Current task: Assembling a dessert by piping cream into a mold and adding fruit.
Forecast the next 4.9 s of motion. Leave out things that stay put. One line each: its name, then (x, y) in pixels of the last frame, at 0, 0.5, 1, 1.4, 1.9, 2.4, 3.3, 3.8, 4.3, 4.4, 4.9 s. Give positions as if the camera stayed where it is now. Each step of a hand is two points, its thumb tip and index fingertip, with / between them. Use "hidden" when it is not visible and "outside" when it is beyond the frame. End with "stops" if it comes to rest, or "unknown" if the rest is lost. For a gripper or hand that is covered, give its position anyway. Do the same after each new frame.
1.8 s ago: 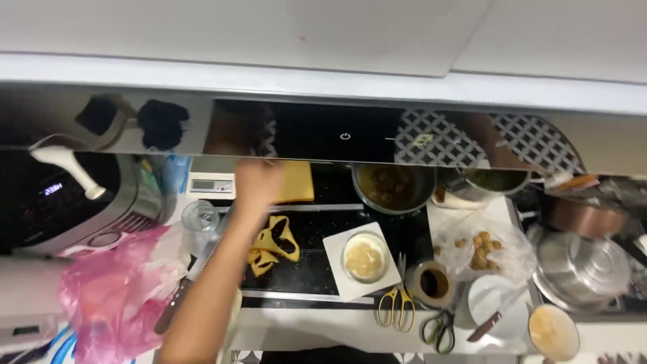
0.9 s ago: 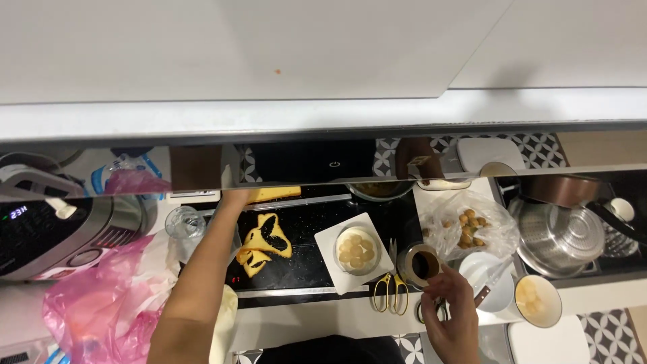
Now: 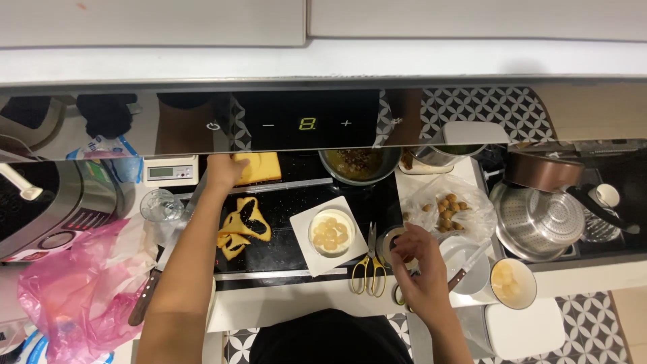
round yellow sponge cake slice: (241, 166) (269, 189) (278, 204) (262, 196) (306, 182) (334, 233) (321, 236) (319, 240) (311, 249) (313, 247) (327, 236)
piping bag of cream: (186, 287) (186, 287) (186, 287) (186, 287) (186, 287) (186, 287) (186, 287) (186, 287) (164, 301) (159, 305) (174, 254)
left hand: (248, 161)/(236, 150) (268, 192)/(256, 178) (264, 208)/(265, 193) (251, 198)/(245, 188) (266, 175)/(265, 171) (323, 236)/(318, 228) (293, 243)/(288, 243) (213, 265)/(206, 259) (208, 302)/(173, 289) (221, 292)/(186, 269) (276, 200)/(281, 179)
right hand: (394, 257)/(409, 225) (291, 197)/(289, 155) (294, 201)/(282, 183) (273, 162)/(260, 179) (313, 173)/(307, 172) (338, 231)/(343, 215) (322, 246)/(325, 239) (328, 245)/(324, 241) (300, 243)/(305, 236) (272, 249)/(278, 207) (207, 182)/(221, 175)

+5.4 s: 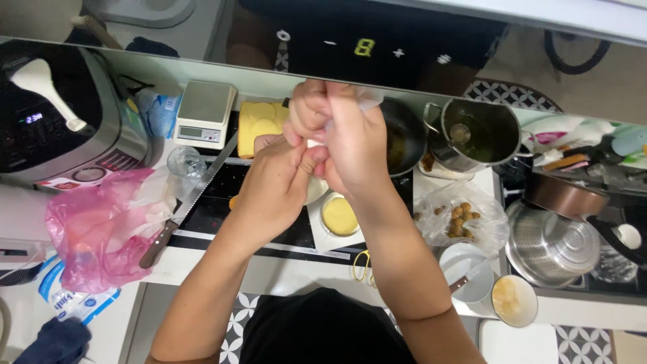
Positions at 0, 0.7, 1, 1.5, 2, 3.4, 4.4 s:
piping bag of cream: (316, 167) (270, 117) (325, 120) (319, 154) (312, 164) (308, 155) (332, 148)
left hand: (321, 152)/(321, 162) (236, 157)/(246, 177) (264, 159)/(297, 186) (298, 163)/(312, 192) (301, 163)/(316, 192) (293, 164)/(307, 195) (298, 163)/(310, 194)
right hand: (332, 68)/(330, 120) (414, 174)/(422, 158) (374, 240)/(380, 221) (369, 238)/(370, 218) (373, 214)/(366, 196) (365, 197)/(354, 191) (376, 212)/(367, 201)

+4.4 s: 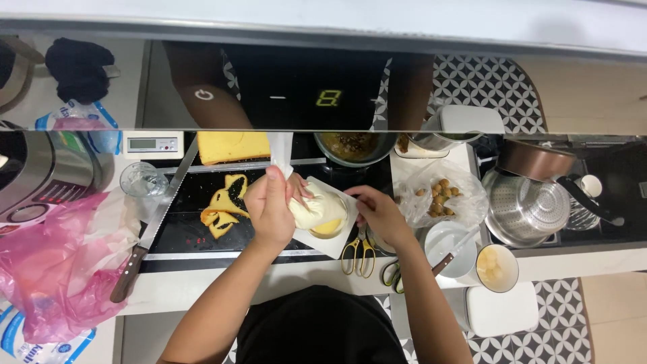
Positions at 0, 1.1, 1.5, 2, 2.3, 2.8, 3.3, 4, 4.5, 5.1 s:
piping bag of cream: (308, 206) (313, 205) (418, 162) (490, 179) (527, 176) (527, 179) (521, 176) (529, 182) (535, 179) (225, 244)
round dessert mold on white square board: (326, 217) (323, 215) (325, 213) (340, 212) (342, 211) (344, 211) (343, 212) (341, 212) (339, 212) (328, 217)
left hand: (269, 173)/(287, 203) (282, 167)/(291, 200) (260, 155)/(280, 184) (357, 164)/(354, 178) (371, 169)/(355, 184) (370, 166)/(362, 183) (384, 149)/(372, 174) (383, 154)/(372, 178) (377, 148)/(365, 173) (202, 195)/(171, 186)
right hand: (357, 204)/(346, 194) (315, 176)/(302, 178) (330, 180)/(317, 180) (363, 190)/(351, 184) (366, 190)/(355, 186) (367, 191)/(355, 187) (366, 193)/(354, 187) (366, 193)/(354, 187) (364, 193)/(351, 187) (352, 203)/(351, 185)

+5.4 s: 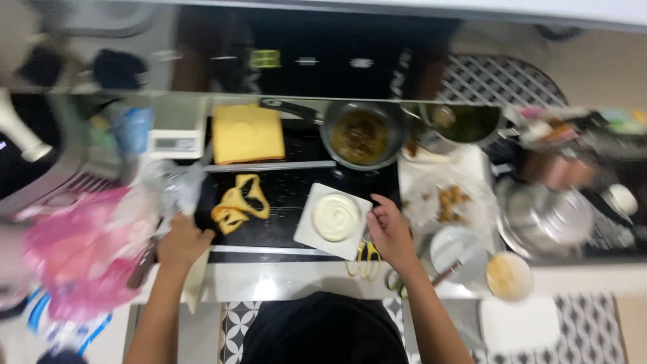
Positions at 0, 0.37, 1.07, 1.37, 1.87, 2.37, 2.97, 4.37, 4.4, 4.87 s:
round yellow sponge cake slice: (241, 132) (241, 132) (234, 140) (251, 154) (246, 148) stops
piping bag of cream: (193, 261) (179, 253) stops
white bowl of peeled fruit: (510, 276) (510, 276) (510, 276) (510, 276) (503, 273) (521, 274) (402, 247) (420, 233) stops
left hand: (211, 235)/(180, 224) (202, 217)/(174, 212) (237, 141)/(223, 137) (249, 154)/(236, 151) (235, 155)/(234, 158) (299, 193)/(284, 205) (376, 242)/(388, 219) (326, 214)/(322, 210) (327, 216)/(322, 212) (323, 213)/(325, 207)
right hand: (368, 217)/(373, 199) (404, 254)/(405, 248) (388, 257)/(394, 266) (375, 223)/(376, 219) (482, 280)/(532, 253) (488, 276)/(555, 272) (375, 273)/(435, 222) (392, 262)/(451, 209) stops

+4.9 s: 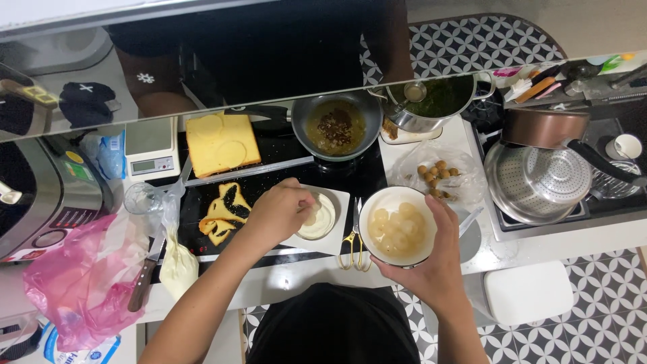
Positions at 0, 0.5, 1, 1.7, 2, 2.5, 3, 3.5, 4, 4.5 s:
white bowl of peeled fruit: (397, 226) (386, 231) (353, 243) (392, 227) (295, 299) (237, 241) (230, 245) stops
pale peeled longan piece: (308, 209) (308, 221) stops
pale peeled longan piece: hidden hidden hidden (299, 205) (215, 205) (202, 241) (237, 230) (306, 220) (330, 210) (335, 202)
left hand: (308, 212)/(309, 206) (309, 222)/(313, 210) (337, 239)/(342, 225) (297, 215)/(299, 203) (207, 209)/(220, 202) (194, 249)/(197, 234) (226, 236)/(234, 225) (297, 229)/(300, 220) (319, 229)/(319, 220) (292, 229)/(296, 221)
right hand: (377, 259)/(429, 198) (368, 265)/(418, 202) (343, 273)/(370, 210) (375, 261)/(422, 196) (304, 348)/(300, 254) (238, 268)/(243, 220) (258, 270)/(252, 254) (309, 230)/(304, 212) (327, 221)/(334, 210) (336, 209)/(336, 194)

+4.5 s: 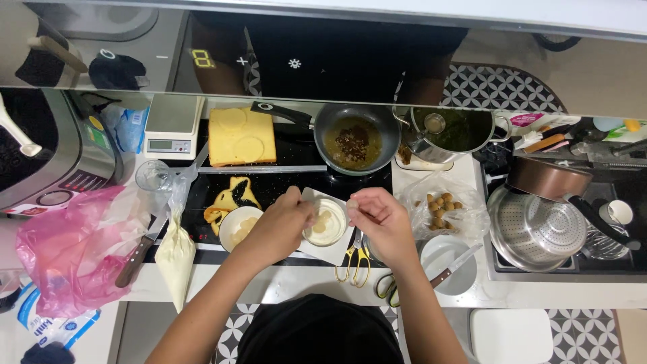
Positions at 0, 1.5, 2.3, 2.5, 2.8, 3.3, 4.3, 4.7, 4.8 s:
pale peeled longan piece: (352, 205) (321, 215) hidden hidden hidden hidden hidden hidden hidden
pale peeled longan piece: hidden hidden (314, 204) (323, 203) (326, 195) (330, 205) (356, 205) (342, 209) (337, 205)
left hand: (305, 225)/(309, 218) (242, 231)/(251, 216) (311, 213)/(309, 198) (321, 210)/(318, 197) (327, 202)/(323, 189) (319, 215)/(320, 202) (316, 211)/(321, 202) (320, 211)/(325, 202) (336, 222)/(336, 200)
right hand: (352, 212)/(355, 198) (326, 221)/(326, 217) (318, 212)/(317, 198) (327, 206)/(327, 195) (328, 202)/(330, 190) (339, 204)/(336, 199) (358, 209)/(356, 200) (352, 213)/(350, 204) (348, 213)/(347, 205)

